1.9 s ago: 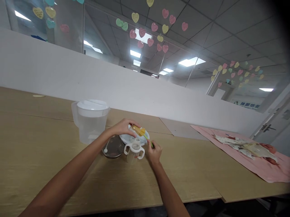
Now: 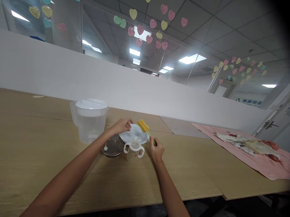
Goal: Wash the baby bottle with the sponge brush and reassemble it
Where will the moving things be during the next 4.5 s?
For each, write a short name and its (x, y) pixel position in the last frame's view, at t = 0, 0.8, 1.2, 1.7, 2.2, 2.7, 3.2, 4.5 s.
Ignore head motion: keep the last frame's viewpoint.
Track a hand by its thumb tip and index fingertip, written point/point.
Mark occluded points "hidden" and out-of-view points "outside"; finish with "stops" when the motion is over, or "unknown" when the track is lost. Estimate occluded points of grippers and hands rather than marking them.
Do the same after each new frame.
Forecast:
yellow sponge brush with green handle: (148, 131) (144, 133) (144, 133) (143, 134) (145, 133) (147, 132) (149, 130) (145, 136)
clear silicone nipple: (130, 130) (135, 128) (113, 135) (112, 145) stops
white screw collar ring: (137, 139) (137, 139) (137, 139) (137, 139) (136, 138) (133, 128) (138, 125) (138, 127)
left hand: (129, 129)/(132, 125) (133, 128)/(133, 123) (122, 128)/(121, 128) (121, 135)/(121, 135) (134, 140)/(136, 140) (133, 133)/(133, 127) (137, 129)/(138, 121) (135, 132)/(140, 123)

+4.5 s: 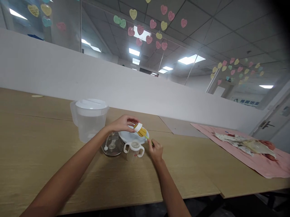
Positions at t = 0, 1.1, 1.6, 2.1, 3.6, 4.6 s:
yellow sponge brush with green handle: (145, 136) (147, 135) (153, 130) (152, 130) (151, 134) (143, 137)
clear baby bottle with white handles: (134, 151) (134, 151) (134, 151) (134, 151) (133, 128) (133, 133)
white screw collar ring: (138, 127) (138, 125) (111, 143) (115, 144) stops
left hand: (136, 132)/(140, 123) (135, 129)/(138, 121) (115, 143)/(112, 139) unknown
right hand: (149, 141)/(151, 147) (150, 140)/(152, 148) (154, 137)/(156, 145) (154, 137)/(155, 145) (153, 139)/(154, 145) (144, 141)/(146, 140)

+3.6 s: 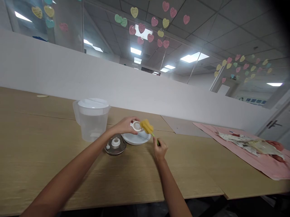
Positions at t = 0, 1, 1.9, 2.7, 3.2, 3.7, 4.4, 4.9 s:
yellow sponge brush with green handle: (152, 133) (144, 136) (157, 131) (152, 137) (151, 138) (154, 142) stops
clear baby bottle with white handles: (135, 127) (134, 132) (125, 120) (134, 137) (141, 152) stops
bottle straw with disc and white weight: (108, 145) (108, 145) (108, 145) (108, 145) (108, 145) (110, 140) (138, 125) (139, 125)
left hand: (138, 133)/(140, 122) (135, 134)/(143, 129) (128, 123)/(135, 123) unknown
right hand: (155, 138)/(155, 144) (145, 140)/(147, 139) (159, 137)/(159, 141) (152, 137)/(151, 140) (148, 138)/(146, 139) (151, 136)/(151, 136) (164, 134)/(164, 134) (165, 134)/(165, 135)

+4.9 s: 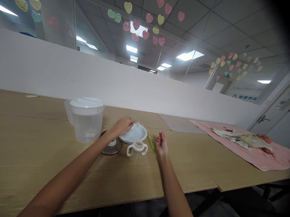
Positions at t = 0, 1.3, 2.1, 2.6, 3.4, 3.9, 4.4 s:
bottle straw with disc and white weight: (134, 124) (135, 126) (134, 126) (135, 127) (137, 129) (142, 131) (132, 121)
left hand: (133, 123)/(135, 124) (135, 124)/(137, 126) (135, 125)/(135, 127) (136, 126)/(136, 128) (137, 128)/(136, 130) (140, 132)/(142, 133) (133, 120)/(134, 121)
right hand: (161, 132)/(161, 133) (161, 132)/(161, 133) (161, 133)/(161, 133) (158, 132)/(159, 132) (151, 133)/(150, 133) (151, 133)/(151, 133) unknown

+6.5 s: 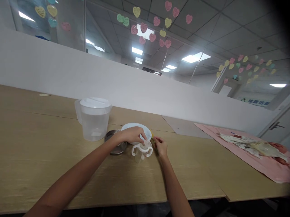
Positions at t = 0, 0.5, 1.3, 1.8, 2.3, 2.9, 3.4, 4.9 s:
clear silicone nipple: hidden hidden (144, 132) (148, 132) (149, 132) (148, 133) (150, 134) (151, 135)
white screw collar ring: hidden (117, 142) (148, 133) (152, 134) stops
left hand: (143, 142)/(147, 141) (119, 140)/(121, 136) (145, 130)/(148, 130) (152, 132)/(151, 131) (152, 132)/(151, 132) (151, 133)/(149, 132) (152, 132)/(152, 132) (148, 133)/(153, 131)
right hand: (154, 138)/(153, 138) (151, 138)/(151, 138) (151, 135)/(149, 132) (154, 133)/(152, 133) (153, 134)/(152, 133) (152, 135)/(149, 133) (153, 134)/(153, 134) (150, 135)/(155, 134)

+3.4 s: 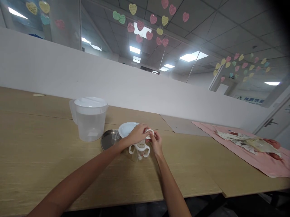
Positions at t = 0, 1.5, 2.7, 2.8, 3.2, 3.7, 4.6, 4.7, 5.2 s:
clear silicone nipple: (148, 133) (149, 134) (148, 133) (149, 133) (150, 131) (141, 138) stops
white screw collar ring: (149, 134) (149, 133) (149, 132) (150, 132) (148, 135) (140, 143) stops
left hand: (150, 132)/(150, 131) (145, 133)/(151, 131) (149, 132)/(151, 129) (149, 133)/(151, 124) (139, 154)/(148, 138) (137, 152)/(143, 138) (137, 152)/(144, 141) (137, 152)/(145, 142) (137, 153)/(146, 142)
right hand: (151, 133)/(150, 133) (148, 134)/(153, 133) (153, 134)/(153, 134) (154, 134)/(153, 133) (149, 142)/(153, 136) (143, 148)/(146, 141) (149, 137)/(150, 136) (149, 138)/(150, 136) (141, 150)/(142, 137)

